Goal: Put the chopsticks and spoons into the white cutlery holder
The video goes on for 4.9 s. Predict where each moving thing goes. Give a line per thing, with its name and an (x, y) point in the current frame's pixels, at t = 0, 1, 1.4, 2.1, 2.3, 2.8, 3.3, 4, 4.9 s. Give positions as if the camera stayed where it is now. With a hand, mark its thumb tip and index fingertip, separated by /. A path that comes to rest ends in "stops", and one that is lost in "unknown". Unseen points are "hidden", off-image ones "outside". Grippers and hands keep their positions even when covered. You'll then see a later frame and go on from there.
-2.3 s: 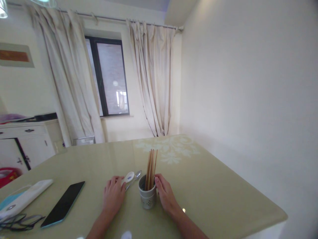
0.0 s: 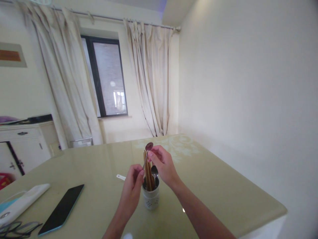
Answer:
white cutlery holder: (151, 195) (151, 195) (151, 195) (151, 195) (151, 195) (158, 186) (172, 172) (181, 163) (181, 163)
small metal spoon: (149, 156) (148, 169) (148, 169) (148, 169) (153, 167) (182, 150) stops
white ceramic spoon: (122, 177) (129, 174) (152, 168) (151, 181) (180, 156) stops
left hand: (144, 170)/(144, 173) (128, 178)/(129, 182) (149, 176)/(143, 168) (153, 190)/(142, 173) (153, 190)/(143, 172) (156, 187)/(150, 170) (150, 179)/(147, 177) (154, 178)/(144, 187) (156, 176)/(156, 173)
right hand: (150, 152)/(148, 153) (155, 159)/(153, 162) (158, 156)/(153, 157) (150, 173)/(146, 171) (157, 170)/(152, 166) (151, 190)/(155, 173) (168, 169)/(172, 163) (179, 162)/(186, 153) (143, 191)/(138, 182)

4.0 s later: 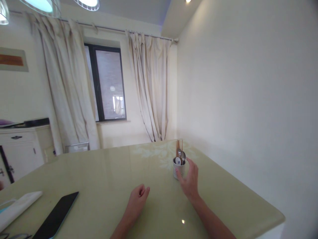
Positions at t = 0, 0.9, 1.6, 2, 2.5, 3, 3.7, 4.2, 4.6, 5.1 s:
white cutlery holder: (179, 169) (179, 169) (179, 169) (179, 169) (179, 168) (163, 175) (148, 196) (148, 199) (148, 202) (147, 205)
left hand: (151, 185)/(141, 195) (154, 183)/(154, 180) (155, 193)/(154, 192) (148, 187)/(152, 183) (147, 190)/(151, 185) (144, 189)/(146, 181) (143, 181)/(145, 184) (137, 173)/(139, 171) (146, 172)/(145, 172) (146, 174)/(146, 173)
right hand: (177, 168)/(184, 158) (140, 199)/(135, 190) (141, 198)/(138, 190) (174, 162)/(188, 159) (174, 167)/(184, 162) (157, 177)/(165, 167) (141, 212)/(147, 178) (142, 219)/(145, 174) (145, 220)/(144, 175) (148, 216)/(144, 179)

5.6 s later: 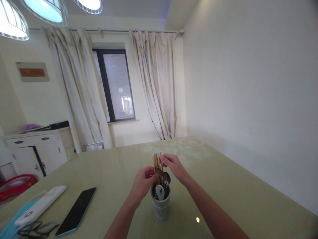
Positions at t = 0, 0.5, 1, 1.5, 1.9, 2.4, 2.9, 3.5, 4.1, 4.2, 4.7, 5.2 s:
bunch of wooden chopsticks: hidden hidden (155, 181) (156, 180) (156, 178) (157, 176) (154, 167) (126, 143) (137, 183) (137, 186) (139, 173) (139, 173)
bunch of wooden chopsticks: hidden hidden (159, 174) (159, 171) (159, 171) (160, 172) (161, 172) (162, 173) (162, 172) (161, 172) (160, 171) (162, 164)
left hand: (161, 174)/(160, 172) (160, 176)/(157, 176) (158, 175)/(158, 176) (159, 176)/(157, 178) (160, 177)/(158, 179) (160, 182)/(161, 179) (159, 173)/(161, 173) (120, 141)/(120, 142) (143, 174)/(138, 178) (142, 177)/(139, 179) (151, 171)/(151, 176) (160, 184)/(162, 186)
right hand: (160, 156)/(159, 163) (150, 162)/(156, 164) (152, 164)/(161, 164) (152, 163)/(159, 164) (152, 164)/(160, 165) (153, 163)/(163, 165) (155, 162)/(166, 166) (155, 160)/(159, 168) (157, 158)/(159, 167) (156, 158)/(159, 167) (155, 162)/(156, 168) (162, 144)/(162, 151)

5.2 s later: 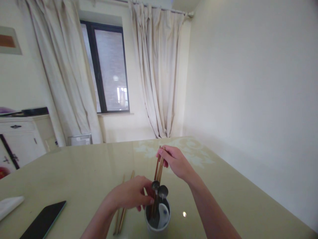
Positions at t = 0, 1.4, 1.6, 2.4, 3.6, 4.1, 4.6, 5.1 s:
large metal spoon: (162, 198) (162, 198) (162, 198) (162, 198) (162, 198) (162, 198) (162, 198) (156, 176)
small metal spoon: (156, 193) (156, 193) (156, 193) (156, 193) (158, 180) (156, 159) (129, 163) (122, 178)
bunch of wooden chopsticks: (158, 178) (152, 160) (147, 161) (107, 197) (125, 197) (124, 198) (121, 200) (121, 200)
left hand: (152, 202)/(156, 202) (149, 165)/(150, 173) (145, 168)/(145, 175) (114, 189)/(109, 187) (134, 169)/(131, 169) (160, 161)/(163, 157) (126, 164)/(129, 165) (120, 176)/(122, 178)
right hand: (159, 149)/(158, 159) (164, 146)/(162, 135) (154, 155)/(156, 136) (152, 163)/(151, 156) (160, 165)/(155, 163) (165, 151)/(161, 149) (159, 167)/(161, 159) (166, 158)/(165, 160)

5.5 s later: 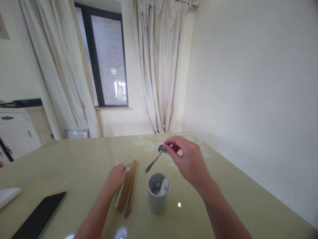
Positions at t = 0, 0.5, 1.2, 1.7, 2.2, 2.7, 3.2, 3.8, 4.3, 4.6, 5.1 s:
large metal spoon: (156, 158) (152, 168) (112, 187) (115, 182) (115, 182) (115, 182) (115, 182) (115, 182) hidden hidden hidden
white ceramic spoon: (163, 188) (163, 188) (163, 189) (162, 177) (161, 156) (108, 175) stops
wooden chopstick: hidden hidden hidden hidden hidden hidden hidden (134, 190) (141, 172) (155, 160) (159, 171)
left hand: (124, 171)/(124, 172) (156, 156)/(159, 157) (115, 175)/(117, 175) (125, 161)/(126, 159) (160, 156)/(160, 162) (109, 169)/(108, 171) (117, 165)/(118, 166) (136, 176)/(136, 177) (144, 160)/(141, 167) (158, 154)/(155, 159) (134, 177)/(134, 177)
right hand: (166, 145)/(164, 148) (157, 150)/(156, 153) (171, 180)/(169, 176) (170, 165)/(170, 168) (162, 154)/(162, 155) (162, 174)/(161, 176) (167, 178)/(164, 179) (161, 178)/(162, 179) (155, 168)/(162, 177) (159, 142)/(156, 149) (155, 156)/(157, 166)

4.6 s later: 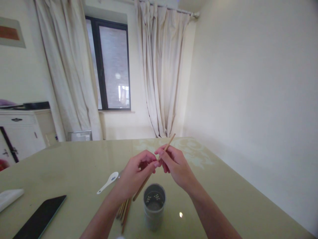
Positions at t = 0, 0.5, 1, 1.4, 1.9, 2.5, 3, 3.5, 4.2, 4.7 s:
wooden chopstick: (155, 167) (158, 177) (156, 182) stops
wooden chopstick: hidden (131, 195) (136, 171) (154, 162) (164, 169) (159, 181) stops
wooden chopstick: hidden hidden hidden hidden hidden hidden (132, 185) (155, 174) (162, 169) (162, 177)
left hand: (158, 160)/(155, 164) (134, 182)/(134, 182) (142, 158)/(139, 163) (159, 159)/(156, 163) (130, 179)/(131, 180) (134, 181)/(133, 180) (135, 170)/(133, 174) (161, 163)/(157, 169) (127, 181)/(127, 182) (130, 183)/(130, 181)
right hand: (159, 148)/(157, 154) (155, 162)/(157, 172) (155, 164)/(155, 172) (165, 146)/(161, 152) (165, 148)/(167, 157) (158, 162)/(162, 175) (162, 155)/(165, 168) (161, 149)/(160, 156) (164, 152)/(166, 162) (161, 163)/(164, 173)

